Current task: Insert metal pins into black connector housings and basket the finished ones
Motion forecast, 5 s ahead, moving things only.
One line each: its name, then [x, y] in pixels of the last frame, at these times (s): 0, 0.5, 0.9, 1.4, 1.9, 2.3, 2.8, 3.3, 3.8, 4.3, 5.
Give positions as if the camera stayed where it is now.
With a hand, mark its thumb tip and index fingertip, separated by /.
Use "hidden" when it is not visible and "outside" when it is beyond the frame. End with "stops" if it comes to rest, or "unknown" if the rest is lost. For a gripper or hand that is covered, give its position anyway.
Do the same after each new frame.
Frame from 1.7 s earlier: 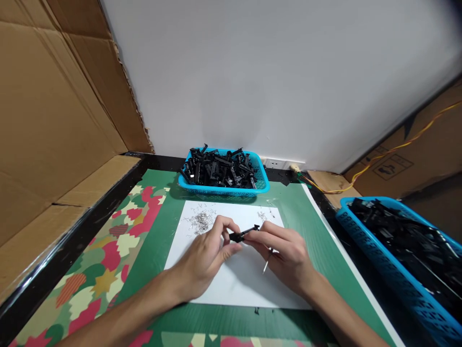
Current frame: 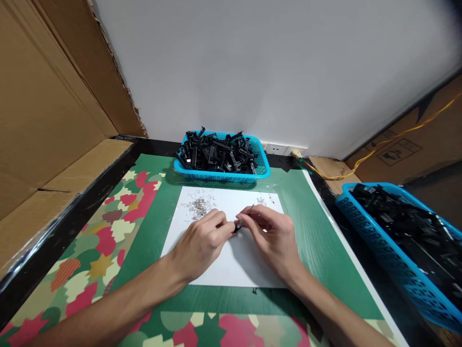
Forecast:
black connector housing: [237, 227] [235, 227] [233, 219] [191, 186] [198, 184] [203, 182] [204, 181] [213, 192] [218, 195] [235, 212] [236, 223]
thin metal rod tool: hidden [248, 216] [255, 205] [224, 200] [229, 196] [223, 197] [222, 198] hidden hidden hidden [248, 212]
left hand: [231, 229]/[230, 237] [229, 227]/[233, 232] [228, 222]/[230, 223] [198, 184]/[195, 183] unknown
right hand: [243, 216]/[241, 222] [242, 218]/[239, 226] [250, 207]/[247, 210] [222, 205]/[219, 207] [225, 199]/[222, 202] [218, 204]/[217, 204] [217, 203]/[216, 206] [222, 200]/[227, 203] [232, 205]/[223, 204] [246, 195]/[247, 202] [245, 212]/[241, 216]

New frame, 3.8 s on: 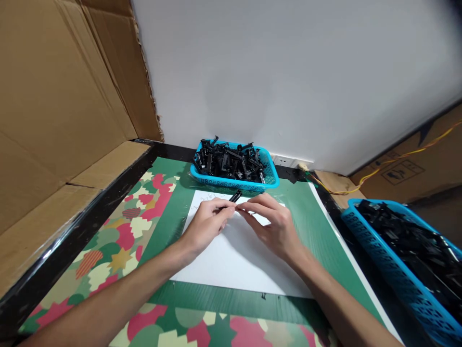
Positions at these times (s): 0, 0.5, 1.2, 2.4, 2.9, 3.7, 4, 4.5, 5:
black connector housing: [232, 200] [248, 217] [248, 227] [244, 228] [245, 229] [245, 228] [246, 226] [271, 225] hidden
thin metal rod tool: hidden hidden [257, 219] [262, 204] [260, 209] [259, 209] [283, 198] [290, 226] [456, 220]
left hand: [238, 206]/[241, 211] [249, 225]/[251, 215] [260, 240]/[244, 235] [253, 241]/[243, 214] [255, 244]/[249, 214] [253, 243]/[246, 218] [255, 238]/[247, 212] [254, 219]/[255, 206] [228, 196]/[229, 196]
right hand: [245, 210]/[237, 209] [259, 202]/[258, 209] [255, 218]/[251, 222] [268, 208]/[255, 204] [255, 206]/[251, 213] [252, 209]/[247, 216] [276, 199]/[265, 200] [290, 224]/[280, 228] [443, 221]/[451, 224]

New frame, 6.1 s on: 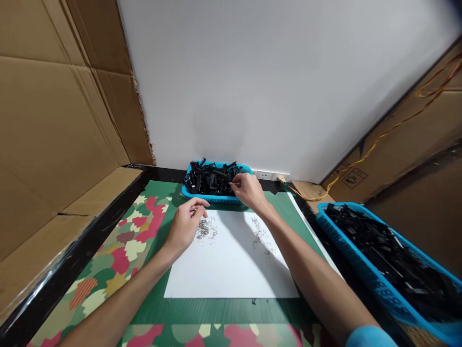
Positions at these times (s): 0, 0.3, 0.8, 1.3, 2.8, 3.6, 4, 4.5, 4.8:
black connector housing: hidden [233, 198] [226, 221] [228, 228] [229, 234] [230, 236] [229, 236] [235, 236] [235, 235]
thin metal rod tool: [235, 184] [242, 193] [253, 227] [255, 238] hidden hidden hidden [249, 241] [245, 248]
left hand: [206, 206]/[209, 206] [221, 213]/[222, 205] [230, 220]/[233, 219] [233, 221]/[232, 219] [240, 237]/[237, 243] [241, 238]/[239, 247] [239, 236]/[238, 243] [231, 243]/[241, 226] [226, 244]/[236, 225]
right hand: [232, 184]/[233, 186] [235, 190]/[236, 196] [246, 234]/[249, 239] [254, 245]/[253, 250] [242, 236]/[242, 239] [245, 231]/[245, 237] [244, 237]/[242, 241] [245, 241]/[240, 243] [242, 248]/[237, 251]

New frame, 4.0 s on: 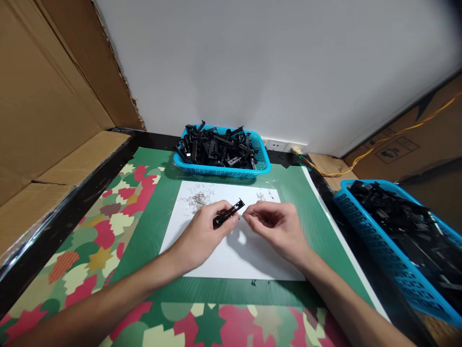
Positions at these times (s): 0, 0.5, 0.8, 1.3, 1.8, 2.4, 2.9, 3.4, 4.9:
black connector housing: [228, 214] [236, 215] [236, 214] [239, 211] [239, 214] [237, 220] [247, 217] [241, 214] [245, 211]
thin metal rod tool: hidden [253, 221] [248, 230] [244, 236] [243, 236] [246, 238] [249, 240] [256, 229] [247, 236]
left hand: [240, 215]/[239, 222] [231, 221]/[245, 203] [225, 223]/[238, 202] [227, 221]/[245, 199] [219, 226]/[240, 204] [238, 228]/[247, 208] [238, 229]/[241, 188] [232, 221]/[239, 216] [229, 222]/[241, 218]
right hand: [247, 217]/[245, 221] [249, 222]/[242, 224] [244, 230]/[237, 234] [245, 234]/[234, 236] [240, 232]/[228, 233] [246, 227]/[236, 226] [253, 226]/[241, 227] [250, 218]/[241, 216] [247, 225]/[235, 220]

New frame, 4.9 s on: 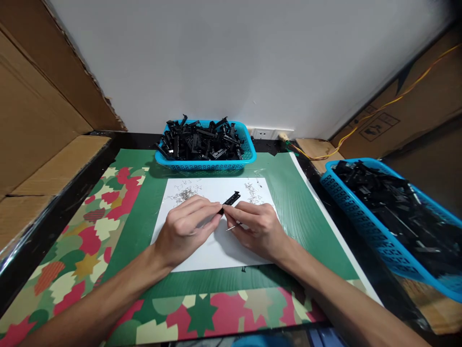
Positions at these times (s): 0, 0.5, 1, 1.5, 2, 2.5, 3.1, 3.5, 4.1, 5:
black connector housing: [230, 202] [225, 205] [226, 209] [222, 212] [221, 212] [221, 215] [212, 184] [180, 174] [180, 172] [210, 184]
thin metal rod tool: [233, 227] [235, 220] [235, 207] [236, 192] [234, 200] [230, 200] [264, 169] [213, 193] [211, 196] [232, 194]
left hand: [215, 215]/[225, 209] [219, 211]/[224, 204] [218, 216]/[224, 213] [217, 216]/[223, 217] [217, 215]/[221, 219] [217, 217]/[221, 223] [205, 191]/[201, 187] [179, 172]/[177, 170] [189, 175]/[188, 177] [214, 196]/[214, 205]
right hand: [233, 216]/[222, 212] [237, 210]/[227, 207] [243, 199]/[227, 198] [225, 199]/[230, 204] [222, 204]/[229, 210] [223, 203]/[226, 211] [260, 173]/[253, 173] [209, 203]/[208, 203] [207, 204]/[207, 206] [217, 198]/[219, 201]

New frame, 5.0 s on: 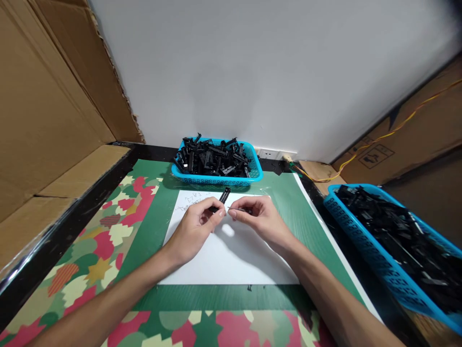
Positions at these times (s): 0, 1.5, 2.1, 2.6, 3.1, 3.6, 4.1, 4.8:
black connector housing: [222, 199] [235, 221] [233, 221] [231, 221] [232, 222] [233, 221] [233, 222] [240, 213]
thin metal rod tool: [242, 209] [247, 216] [245, 215] [244, 216] [248, 203] [249, 200] [249, 202] [258, 210]
left hand: [226, 210]/[224, 218] [235, 225]/[229, 231] [234, 223]/[227, 228] [232, 226]/[228, 229] [233, 230]/[228, 232] [232, 229]/[228, 233] [231, 227]/[227, 231] [225, 207]/[228, 211]
right hand: [229, 212]/[230, 216] [244, 218]/[241, 221] [243, 216]/[244, 219] [240, 215]/[244, 224] [247, 206]/[242, 211] [243, 200]/[243, 209] [242, 204]/[242, 212] [255, 210]/[252, 213]

